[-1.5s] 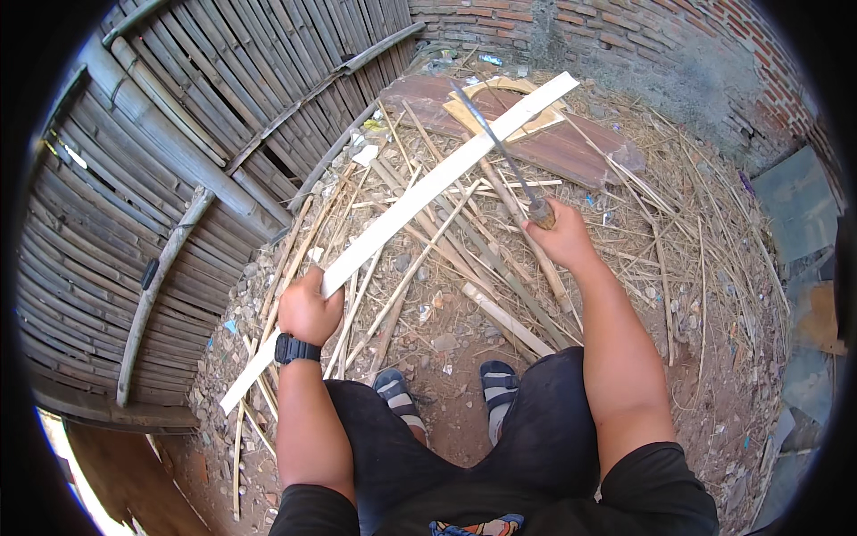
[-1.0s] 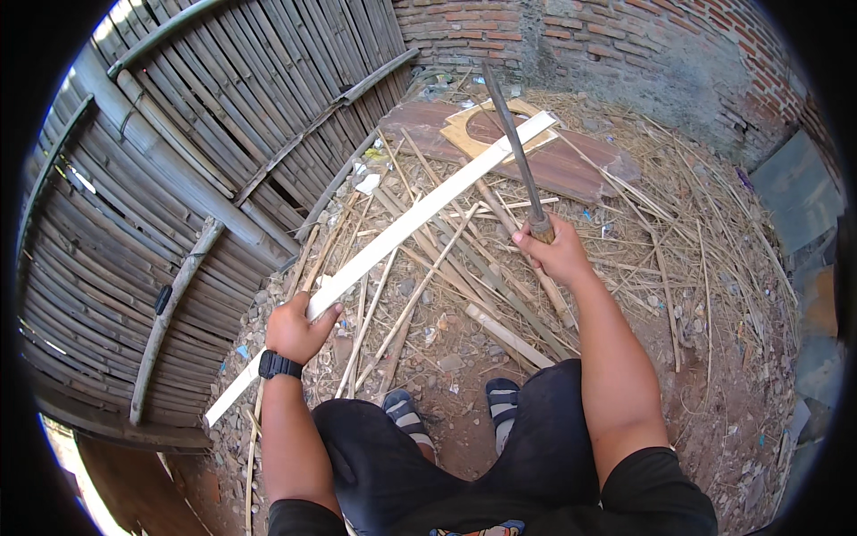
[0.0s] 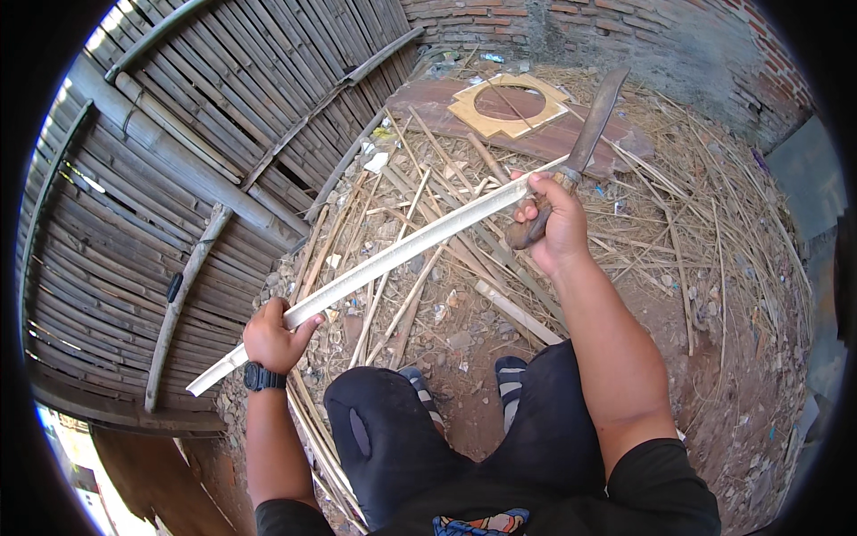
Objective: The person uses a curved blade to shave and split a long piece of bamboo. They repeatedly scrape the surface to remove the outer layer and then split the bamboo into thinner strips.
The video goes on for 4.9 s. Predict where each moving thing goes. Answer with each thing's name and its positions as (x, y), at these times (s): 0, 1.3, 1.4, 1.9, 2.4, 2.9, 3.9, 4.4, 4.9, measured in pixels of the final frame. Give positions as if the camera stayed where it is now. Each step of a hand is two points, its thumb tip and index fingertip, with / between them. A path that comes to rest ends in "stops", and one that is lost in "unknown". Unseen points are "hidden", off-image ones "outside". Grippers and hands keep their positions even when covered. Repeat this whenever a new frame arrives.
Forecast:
long pale bamboo strip: (382, 264) (274, 279) (265, 281) (251, 305) (243, 306) (261, 290) (262, 300) (270, 295) (273, 291)
machete with wooden handle: (584, 145) (561, 194) (561, 198) (449, 182) (408, 229) (368, 250) (318, 293) (358, 285) (384, 286)
left hand: (318, 320)/(284, 312) (105, 350)/(117, 319) (106, 348)/(121, 314) (136, 346)/(161, 306) (139, 351)/(170, 311) (172, 307)/(212, 273) (165, 316)/(196, 286) (165, 309)/(198, 282) (163, 305)/(198, 277)
right hand: (535, 176)/(535, 178) (540, 226)/(542, 231) (539, 228)/(541, 234) (459, 223)/(479, 238) (416, 273)/(436, 270) (395, 312)/(410, 293) (368, 345)/(373, 329) (381, 347)/(385, 335) (394, 341)/(402, 333)

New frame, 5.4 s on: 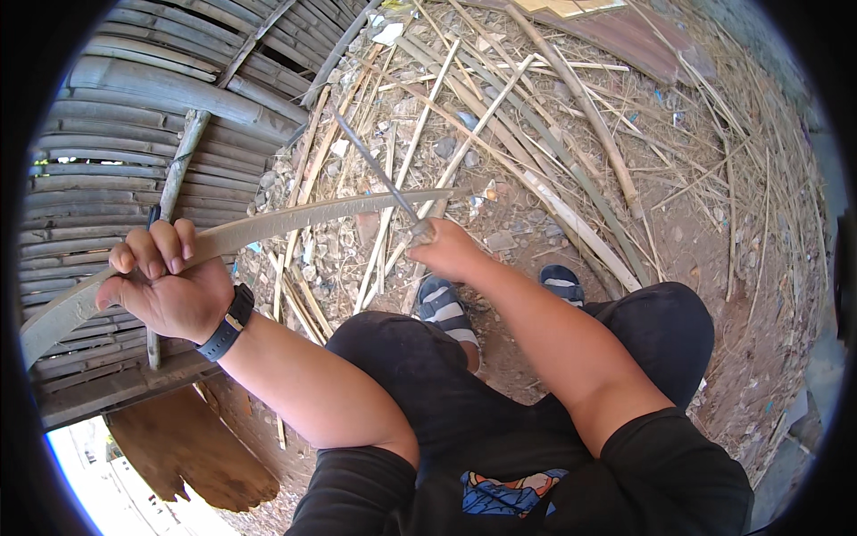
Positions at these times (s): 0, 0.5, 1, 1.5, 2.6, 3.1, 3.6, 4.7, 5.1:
long pale bamboo strip: (241, 233) (234, 230) (250, 226) (251, 228) (259, 231) (249, 239) (249, 240) (254, 228) (260, 227)
machete with wooden handle: (384, 180) (413, 178) (419, 189) (457, 225) (420, 217) (443, 212) (418, 206) (438, 216) (346, 216)
left hand: (95, 309)/(128, 272) (91, 311)/(131, 267) (90, 303)/(126, 251) (90, 296)/(125, 242) (96, 343)/(126, 255) (101, 338)/(130, 261) (101, 330)/(129, 269) (89, 322)/(123, 253) (93, 334)/(123, 261)
right hand: (415, 256)/(418, 239) (429, 254)/(432, 245) (432, 261)/(435, 252) (450, 265)/(457, 255) (426, 266)/(434, 253) (438, 263)/(446, 260) (417, 272)/(429, 260) (431, 269)/(448, 257) (385, 277)/(394, 259)

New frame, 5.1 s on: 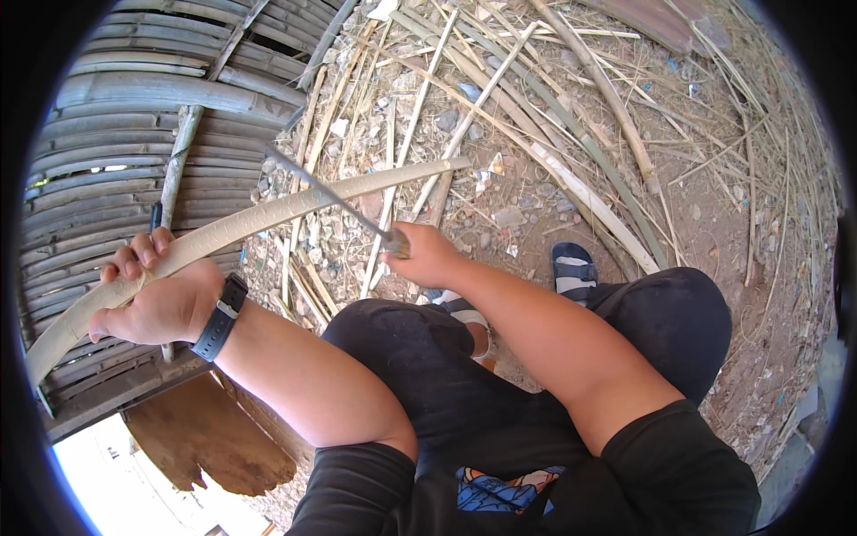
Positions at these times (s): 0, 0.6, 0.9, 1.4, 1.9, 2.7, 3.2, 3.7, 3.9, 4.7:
machete with wooden handle: (340, 201) (392, 190) (351, 187) (378, 177) (347, 181) (428, 182) (408, 187) (404, 168) (437, 179) (309, 183)
left hand: (94, 349)/(113, 277) (99, 346)/(120, 278) (94, 347)/(115, 272) (97, 345)/(115, 272) (95, 352)/(113, 278) (96, 356)/(118, 287) (95, 359)/(114, 290) (90, 391)/(102, 314) (91, 379)/(104, 310) (94, 387)/(108, 316)
right hand: (383, 262)/(394, 241) (411, 260)/(417, 242) (379, 253)/(389, 237) (403, 245)/(413, 237) (395, 246)/(402, 227) (443, 240)/(455, 229) (424, 242)/(428, 231) (421, 238)/(428, 235) (438, 244)/(449, 245) (370, 251)/(377, 240)

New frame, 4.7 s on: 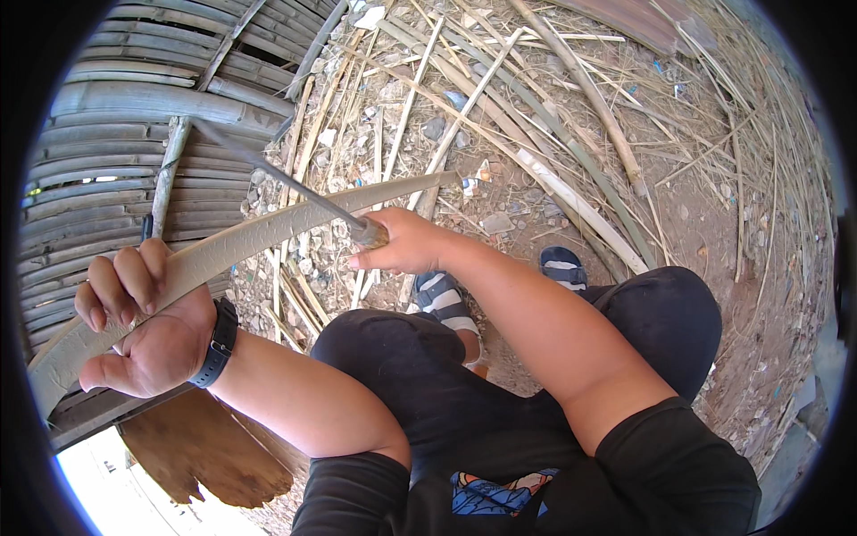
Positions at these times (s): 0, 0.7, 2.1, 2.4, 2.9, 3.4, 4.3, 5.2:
long pale bamboo strip: (241, 241) (239, 233) (233, 236) (224, 248) (230, 240) (227, 240) (230, 240) (231, 231)
machete with wooden handle: (301, 189) (449, 206) (311, 197) (436, 211) (449, 206) (432, 211) (296, 197) (366, 184)
left hand: (87, 395)/(100, 323) (84, 379)/(99, 306) (86, 371)/(102, 296) (91, 365)/(110, 290) (87, 364)/(106, 288) (89, 366)/(105, 286) (91, 369)/(105, 293) (84, 370)/(96, 285)
right hand: (362, 258)/(369, 246) (438, 248)/(447, 245) (370, 264)/(377, 251) (445, 268)/(449, 264) (434, 261)/(440, 263) (422, 258)/(430, 248) (354, 264)/(363, 242) (387, 254)/(397, 237)

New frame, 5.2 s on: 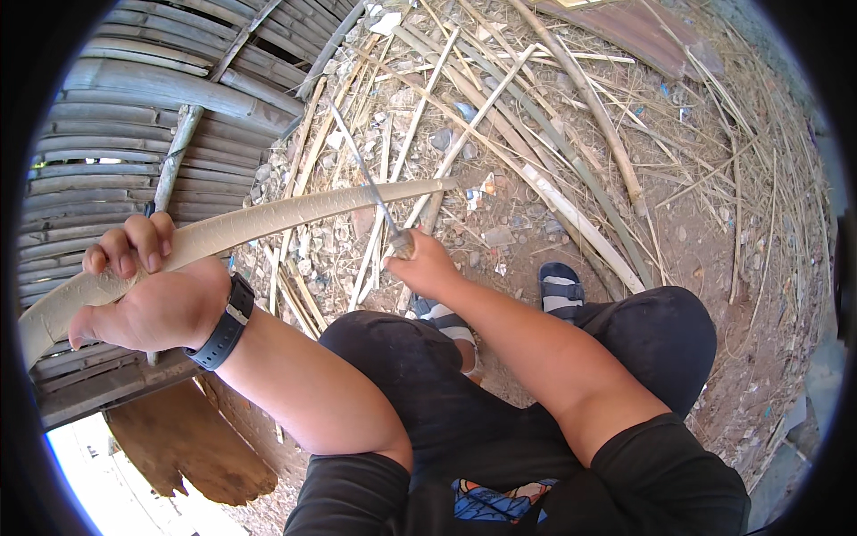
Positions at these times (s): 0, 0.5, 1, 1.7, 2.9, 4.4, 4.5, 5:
long pale bamboo strip: (241, 225) (242, 226) (243, 229) (223, 238) (226, 235) (235, 228) stops
machete with wooden handle: (374, 189) (322, 196) (391, 190) (351, 178) (336, 165) (435, 192) (462, 199) (466, 209)
right hand: (390, 261)/(401, 244) (373, 266)/(376, 243) (395, 254)/(400, 253) (399, 221)/(420, 198) (406, 230)/(410, 212) (463, 251)/(471, 236) (475, 248)/(484, 234) (474, 262)/(485, 250)

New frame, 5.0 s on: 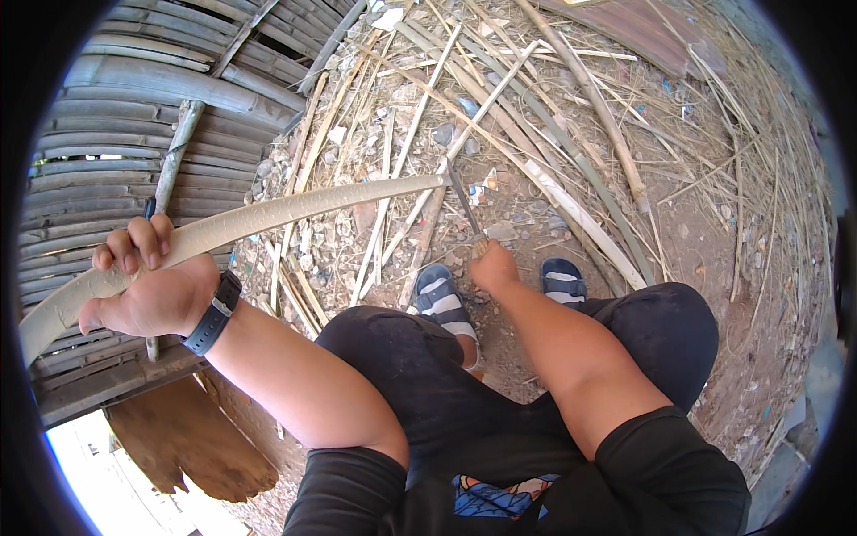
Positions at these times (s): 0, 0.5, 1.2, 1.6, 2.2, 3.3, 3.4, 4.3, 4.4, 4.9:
machete with wooden handle: (466, 205) (450, 202) (374, 180) (422, 190) (380, 188) (367, 196) (426, 212) (393, 190) (424, 204) (421, 197)
right hand: (474, 258)/(485, 247) (457, 255)/(467, 244) (416, 247)/(424, 229) (444, 249)/(455, 235) (418, 251)/(427, 234) (415, 258)/(426, 241) (449, 268)/(462, 254) (427, 258)/(437, 231) (448, 262)/(459, 245) (437, 251)/(450, 235)

